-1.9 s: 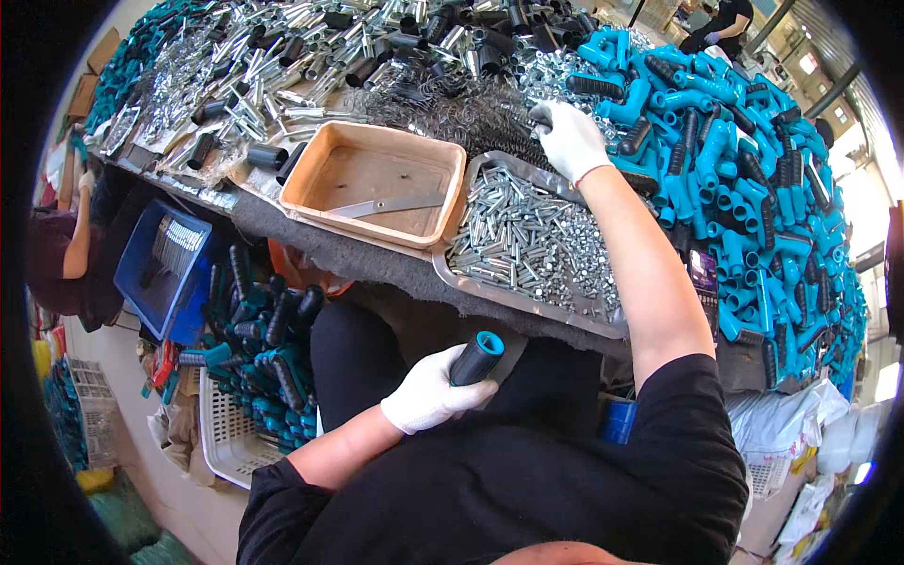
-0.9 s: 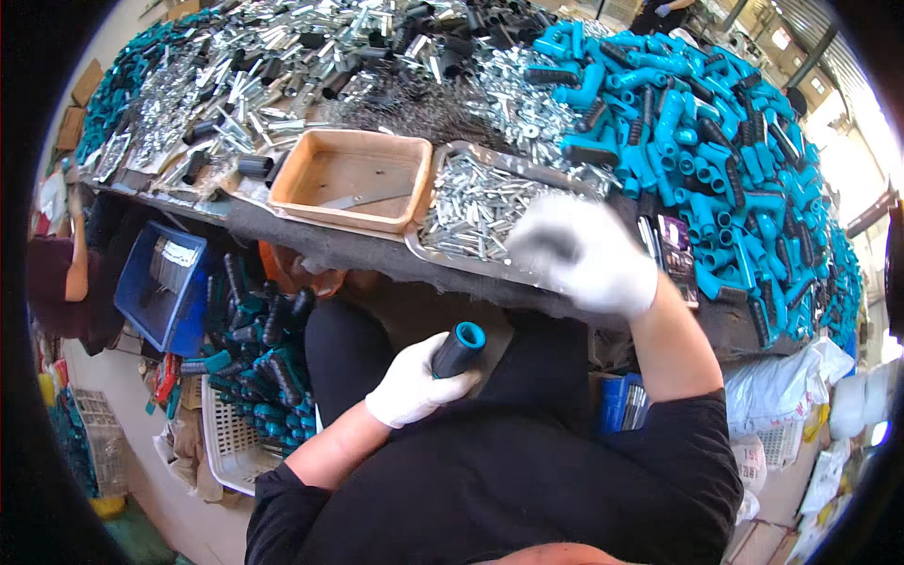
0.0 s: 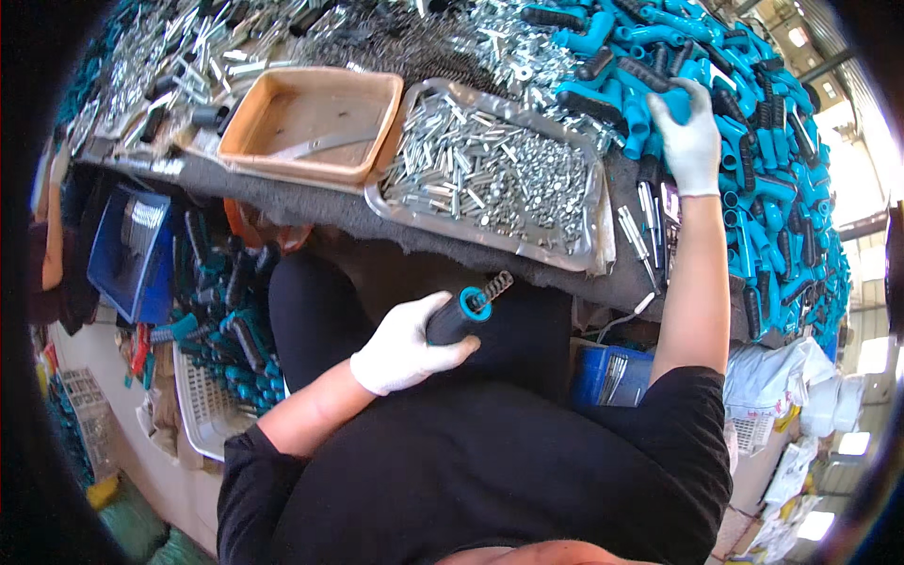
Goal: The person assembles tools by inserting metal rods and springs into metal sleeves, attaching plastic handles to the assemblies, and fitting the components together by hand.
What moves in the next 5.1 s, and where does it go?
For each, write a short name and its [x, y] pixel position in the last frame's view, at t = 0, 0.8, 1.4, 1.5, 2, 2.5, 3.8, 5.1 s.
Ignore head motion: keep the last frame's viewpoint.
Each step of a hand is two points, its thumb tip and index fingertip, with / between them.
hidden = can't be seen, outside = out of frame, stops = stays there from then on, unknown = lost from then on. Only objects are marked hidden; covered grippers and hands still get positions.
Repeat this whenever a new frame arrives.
black and teal tool barrel with metal tube: [455, 318] [461, 351] [446, 346] [430, 346] [426, 370] [390, 325] hidden [299, 234]
teal pistol handle with black grip: [672, 107] [529, 253] [534, 339] [532, 345] [529, 328] [465, 284] hidden [383, 322]
left hand: [476, 346]/[457, 328] [477, 391]/[463, 366] [435, 361]/[432, 335] [428, 362]/[426, 335] [432, 385]/[434, 356] [422, 340]/[420, 311] [476, 372]/[487, 345] [293, 199]/[308, 201]
right hand: [651, 95]/[678, 79] [526, 322]/[570, 192] [552, 368]/[555, 322] [524, 356]/[530, 319] [541, 274]/[514, 260] [595, 270]/[566, 231] [486, 392]/[446, 372] [503, 184]/[494, 156]

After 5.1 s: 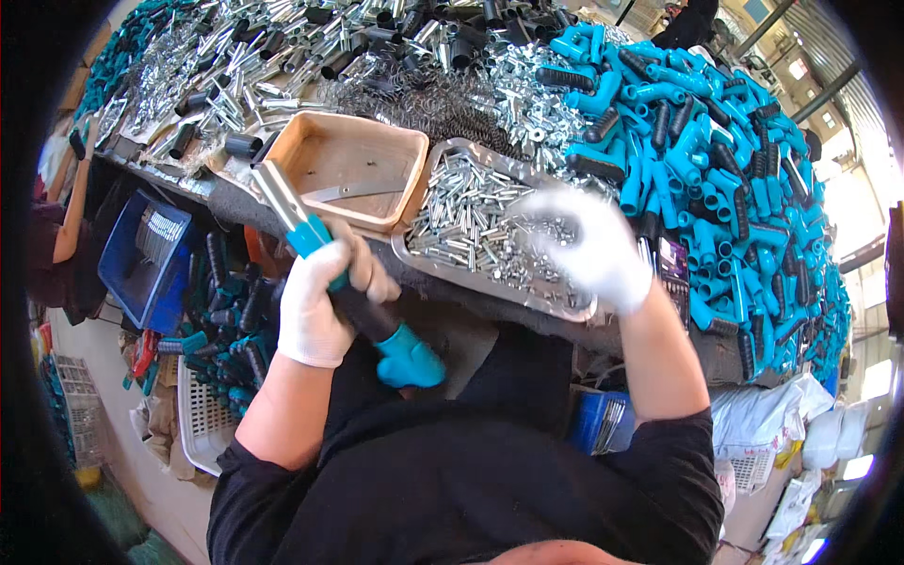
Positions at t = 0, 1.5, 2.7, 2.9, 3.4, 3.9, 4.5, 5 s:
black and teal tool barrel with metal tube: [339, 275] [443, 390] [432, 389] [434, 382] [452, 396] [454, 385] [370, 330] [424, 326]
teal pistol handle with black grip: [410, 362] [303, 388] [314, 380] [312, 364] [316, 390] [314, 383] [416, 400] [485, 347]
small metal nozzle tip: hidden [542, 375] [509, 380] [527, 372] [553, 361] [548, 356] [276, 231] hidden
left hand: [337, 243]/[348, 246] [479, 408]/[472, 372] [459, 416]/[457, 384] [459, 403]/[456, 369] [478, 414]/[478, 389] [486, 403]/[477, 379] [346, 290]/[356, 304] [374, 304]/[388, 327]
right hand: [523, 245]/[516, 218] [535, 389]/[522, 354] [508, 394]/[502, 375] [504, 387]/[504, 363] [533, 378]/[534, 358] [515, 366]/[536, 367] [451, 412]/[451, 344] [482, 363]/[482, 330]

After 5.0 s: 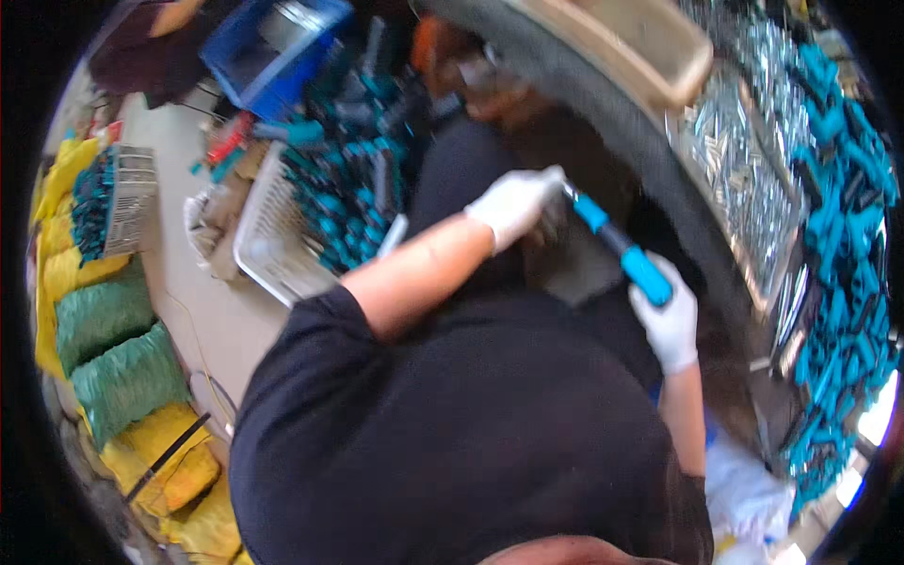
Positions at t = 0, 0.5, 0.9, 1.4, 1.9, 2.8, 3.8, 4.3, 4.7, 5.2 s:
black and teal tool barrel with metal tube: [599, 223] [588, 255] [591, 245] [593, 245] hidden hidden [450, 308] [316, 263] hidden hidden
teal pistol handle with black grip: [647, 277] [621, 274] [620, 260] [620, 261] hidden hidden [498, 313] [291, 228] hidden hidden
left hand: [559, 174]/[555, 204] [562, 187]/[562, 204] [564, 186]/[563, 202] [563, 190]/[560, 201] [604, 295]/[635, 242] [624, 279]/[633, 242] [462, 322]/[451, 318] [306, 251]/[297, 238] [370, 278]/[367, 284] [650, 121]/[665, 109]
right hand: [635, 291]/[649, 259] [613, 289]/[625, 272] [613, 276]/[622, 260] [616, 273]/[622, 263] [578, 225]/[576, 219] [592, 278]/[597, 261] [479, 338]/[474, 286] [518, 297]/[512, 274] [511, 299]/[508, 278] [750, 125]/[746, 110]

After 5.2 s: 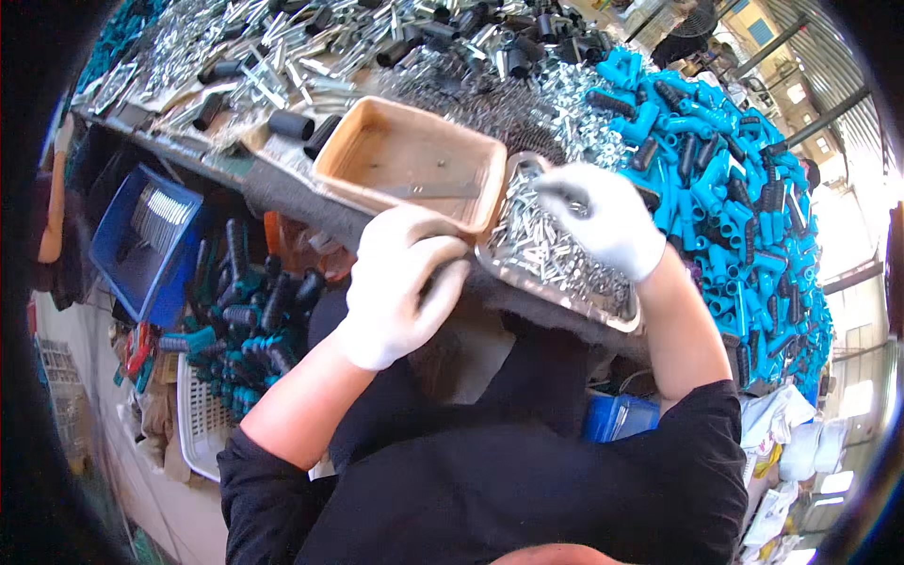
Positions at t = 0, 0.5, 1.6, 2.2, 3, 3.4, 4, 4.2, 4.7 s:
slotted metal sleeve: hidden hidden hidden [531, 320] [495, 308] [507, 311] [468, 296] [455, 298] [458, 300]
metal piston rod: hidden hidden [516, 18] [506, 236] [532, 346] [537, 342] [508, 329] [499, 329] [499, 332]
left hand: [451, 262]/[458, 248] [461, 228]/[470, 220] [470, 234]/[473, 226] [541, 343]/[539, 290] [530, 316]/[531, 315] [539, 312]/[537, 313] [495, 293]/[499, 297] [485, 295]/[490, 300] [487, 303]/[492, 306]
right hand: [545, 201]/[538, 187] [531, 68]/[526, 65] [532, 18]/[527, 15] [552, 245]/[542, 227] [539, 377]/[528, 362] [537, 373]/[526, 365] [515, 360]/[506, 353] [510, 360]/[499, 354] [508, 367]/[498, 358]

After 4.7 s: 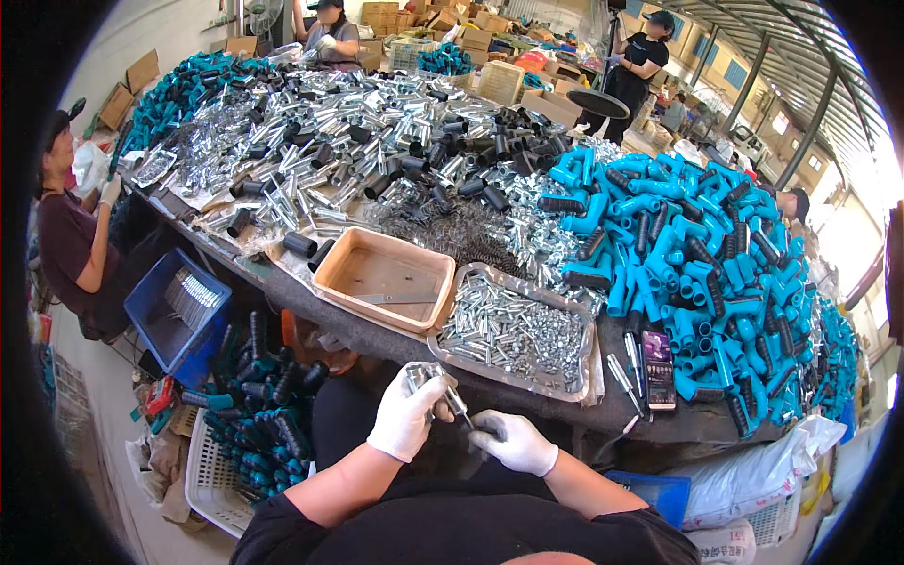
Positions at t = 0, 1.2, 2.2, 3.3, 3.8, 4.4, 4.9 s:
slotted metal sleeve: [418, 376] [413, 381] [462, 396] [515, 455] [517, 453] [530, 453] [495, 434]
metal piston rod: [458, 405] [459, 407] [485, 442] hidden hidden hidden hidden
left hand: [440, 378]/[447, 382] [439, 385]/[444, 385] [478, 423]/[477, 397] [501, 485]/[507, 478] [518, 451]/[519, 460] [533, 463]/[530, 467] [515, 461]/[505, 466]
right hand: [471, 437]/[465, 432] [478, 443]/[472, 438] [491, 449]/[474, 461] [628, 489]/[622, 497] [626, 496]/[634, 490] [678, 504]/[686, 485] [524, 435]/[524, 415]

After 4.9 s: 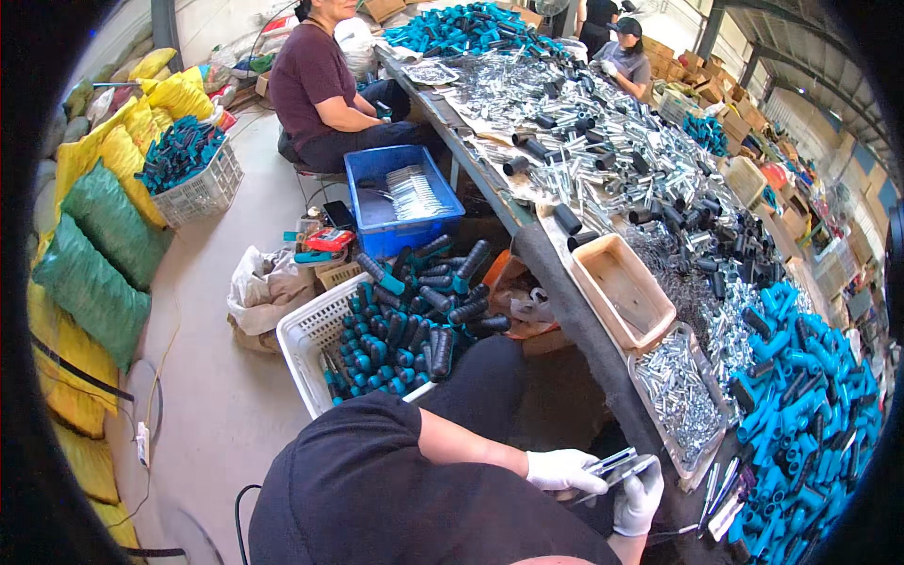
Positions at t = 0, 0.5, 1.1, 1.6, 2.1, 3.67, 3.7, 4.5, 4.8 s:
slotted metal sleeve: [610, 462] [602, 441] [596, 454] [608, 447] [606, 468] [603, 482] [602, 482] [572, 469] [578, 474]
flat metal strip: [616, 477] [615, 451] [592, 474] [644, 474] [646, 478] [628, 488] [628, 488] hidden hidden
left hand: [607, 492]/[592, 492] [593, 466]/[589, 466] [585, 476]/[576, 472] [594, 455]/[577, 466] [587, 476]/[580, 478] [589, 481]/[589, 485] [589, 481]/[588, 485] [581, 461]/[569, 473] [573, 464]/[565, 471]
right hand: [626, 478]/[636, 463] [613, 455]/[625, 445] [588, 485]/[590, 473] [666, 496]/[666, 486] [672, 494]/[671, 484] [637, 485]/[625, 480] [637, 485]/[624, 479] [595, 480]/[605, 467] [591, 473]/[601, 467]

